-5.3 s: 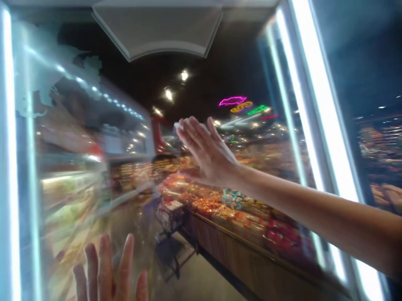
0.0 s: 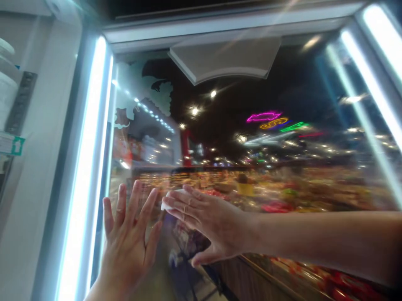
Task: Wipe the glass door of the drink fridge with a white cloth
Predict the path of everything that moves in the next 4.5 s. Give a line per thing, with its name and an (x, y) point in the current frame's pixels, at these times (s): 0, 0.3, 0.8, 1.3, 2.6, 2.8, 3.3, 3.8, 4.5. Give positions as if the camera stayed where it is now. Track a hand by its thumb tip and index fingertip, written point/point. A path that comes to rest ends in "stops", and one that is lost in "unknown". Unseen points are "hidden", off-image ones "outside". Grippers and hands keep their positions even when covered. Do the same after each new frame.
white cloth: (167, 204) (172, 174) (220, 206) (302, 142) (237, 120) (181, 144) (148, 156) (220, 260) (381, 293)
left hand: (158, 221)/(156, 192) (155, 222)/(153, 193) (204, 219)/(205, 187) (281, 205)/(297, 172) (208, 176)/(214, 149) (171, 178)/(175, 149) (134, 218)/(123, 186) (192, 279)/(187, 244) outside/(327, 285)
right hand: (181, 235)/(163, 181) (187, 234)/(173, 180) (241, 251)/(215, 193) (316, 218)/(300, 158) (242, 173)/(223, 130) (190, 172)/(176, 130) (153, 219)/(141, 178) (233, 300)/(231, 236) outside/(386, 296)

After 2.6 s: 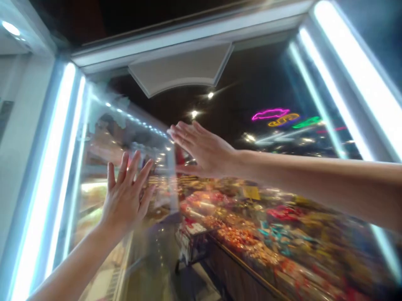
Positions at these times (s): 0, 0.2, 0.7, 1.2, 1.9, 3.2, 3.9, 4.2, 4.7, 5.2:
white cloth: (172, 133) (127, 157) (102, 167) (151, 264) outside outside outside outside outside outside
left hand: (151, 185)/(153, 161) (119, 187)/(116, 162) (81, 222)/(64, 196) (129, 280)/(120, 248) outside/(239, 295) outside outside outside outside/(210, 300) outside
right hand: (174, 183)/(167, 141) (131, 182)/(127, 143) (100, 224)/(94, 187) outside/(159, 242) outside outside outside outside outside/(290, 300) outside

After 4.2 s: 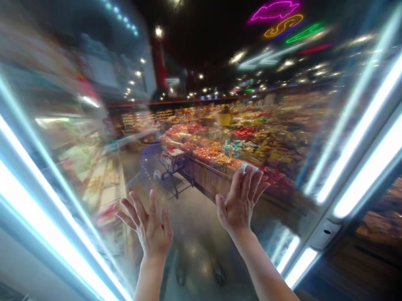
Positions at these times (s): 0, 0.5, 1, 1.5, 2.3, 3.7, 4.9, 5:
white cloth: (249, 169) (258, 168) (349, 146) (274, 160) (199, 157) (384, 91) (146, 81) (122, 102)
left hand: (164, 208)/(154, 192) (213, 194)/(215, 175) (242, 187)/(252, 168) (223, 189)/(227, 170) (140, 201)/(132, 183) (274, 156)/(301, 126) (123, 160)/(112, 129) (113, 163)/(98, 134)
right hand: (209, 197)/(226, 175) (246, 188)/(266, 164) (292, 177)/(327, 153) (263, 183)/(285, 156) (169, 194)/(182, 163) (308, 151)/(352, 111) (143, 164)/(136, 106) (132, 171)/(120, 116)

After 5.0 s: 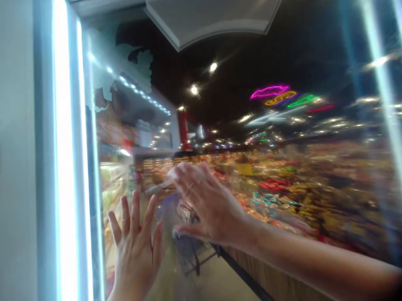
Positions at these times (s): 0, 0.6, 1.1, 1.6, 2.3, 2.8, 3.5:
white cloth: (176, 174) (187, 260) outside outside outside (323, 256) (256, 221)
left hand: (155, 225)/(155, 199) outside/(158, 283) outside/(253, 298) outside outside/(334, 300) outside outside/(211, 269)
right hand: (177, 239)/(174, 185) outside/(183, 279) outside/(307, 293) outside outside outside/(328, 275) (231, 272)/(252, 244)

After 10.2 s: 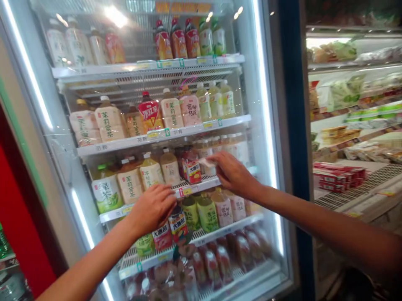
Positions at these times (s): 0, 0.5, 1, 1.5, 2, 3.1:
white cloth: (207, 165) (182, 149) (181, 206) (185, 215) (205, 194) hidden
left hand: (175, 204)/(178, 201) (169, 190)/(165, 172) (173, 215)/(168, 200) (174, 220)/(170, 206) (196, 226)/(196, 210) (216, 207)/(221, 191)
right hand: (201, 164)/(197, 153) (178, 186)/(178, 158) (180, 233)/(177, 206) (179, 234)/(178, 212) (198, 220)/(200, 199) (242, 194)/(255, 177)

